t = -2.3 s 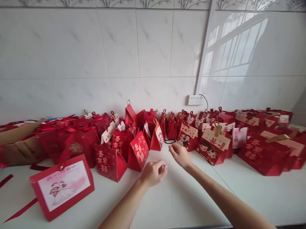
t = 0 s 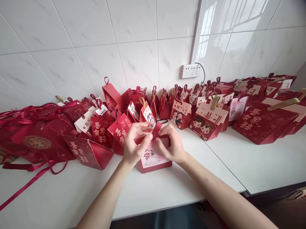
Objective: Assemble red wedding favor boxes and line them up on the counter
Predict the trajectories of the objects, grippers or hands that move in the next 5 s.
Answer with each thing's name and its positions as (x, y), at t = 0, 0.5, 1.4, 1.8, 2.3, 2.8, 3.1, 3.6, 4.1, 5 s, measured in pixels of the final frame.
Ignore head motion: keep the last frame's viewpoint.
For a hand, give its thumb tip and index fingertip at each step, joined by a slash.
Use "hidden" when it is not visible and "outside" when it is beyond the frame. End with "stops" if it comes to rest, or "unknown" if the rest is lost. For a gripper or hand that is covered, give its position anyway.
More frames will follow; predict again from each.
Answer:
red favor box with pink bridal picture: (155, 155) (142, 158) (139, 166) (141, 163) (151, 155) (152, 154) (153, 154) (155, 154) stops
left hand: (149, 133)/(147, 128) (149, 137)/(157, 139) (150, 140)/(156, 142) (149, 139)/(156, 132) (149, 137)/(155, 130) (149, 136)/(155, 130) (149, 138)/(155, 129) (150, 135)/(154, 129) stops
right hand: (158, 137)/(158, 137) (157, 139)/(153, 138) (155, 142)/(152, 141) (155, 140)/(155, 136) (158, 137)/(152, 136) (159, 137)/(155, 138) (158, 138)/(156, 135) (157, 135)/(156, 135) (156, 135)/(157, 135) (161, 135)/(157, 135)

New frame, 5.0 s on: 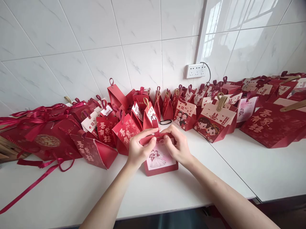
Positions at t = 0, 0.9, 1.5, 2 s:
red favor box with pink bridal picture: (161, 156) (159, 122) (170, 128) (167, 127)
left hand: (155, 137)/(159, 129) (164, 140)/(149, 122) (164, 146)/(153, 126) (163, 146)/(149, 124)
right hand: (166, 136)/(161, 136) (165, 127)/(164, 125) (166, 131)/(165, 130) (166, 132)/(164, 130)

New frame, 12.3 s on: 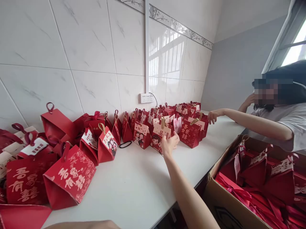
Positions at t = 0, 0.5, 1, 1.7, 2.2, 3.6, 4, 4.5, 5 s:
red cartoon couple favor box with cream flap and gold loop: (161, 137) (157, 135) (134, 149) (119, 156) (117, 165) (122, 162) (119, 168) stops
right hand: (166, 136)/(173, 131) (161, 136)/(164, 133) (137, 150)/(140, 143) (122, 155)/(125, 149) (122, 157)/(122, 160) (125, 154)/(122, 152) (127, 163)/(115, 160) (130, 155)/(127, 160) (127, 152)/(129, 149)

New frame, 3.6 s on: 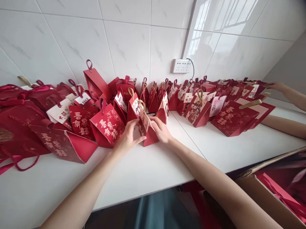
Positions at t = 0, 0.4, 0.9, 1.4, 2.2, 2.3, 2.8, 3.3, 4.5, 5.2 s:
red cartoon couple favor box with cream flap and gold loop: (147, 127) (144, 132) (146, 131) (146, 132) (144, 139) (145, 141) (143, 144) stops
left hand: (145, 136)/(140, 120) (148, 145)/(134, 115) (142, 131)/(131, 115) (137, 131)/(135, 128) (137, 130)/(135, 128) (137, 131)/(137, 128) (138, 130)/(143, 121) (139, 129)/(144, 122) (144, 131)/(142, 131) (143, 130)/(142, 135)
right hand: (151, 121)/(147, 119) (154, 129)/(141, 123) (158, 122)/(152, 127) (154, 119)/(155, 117) (158, 120)/(155, 127) (157, 121)/(154, 123) (150, 130)/(142, 126) (150, 130)/(146, 128) (145, 130)/(147, 131) (147, 129)/(146, 133)

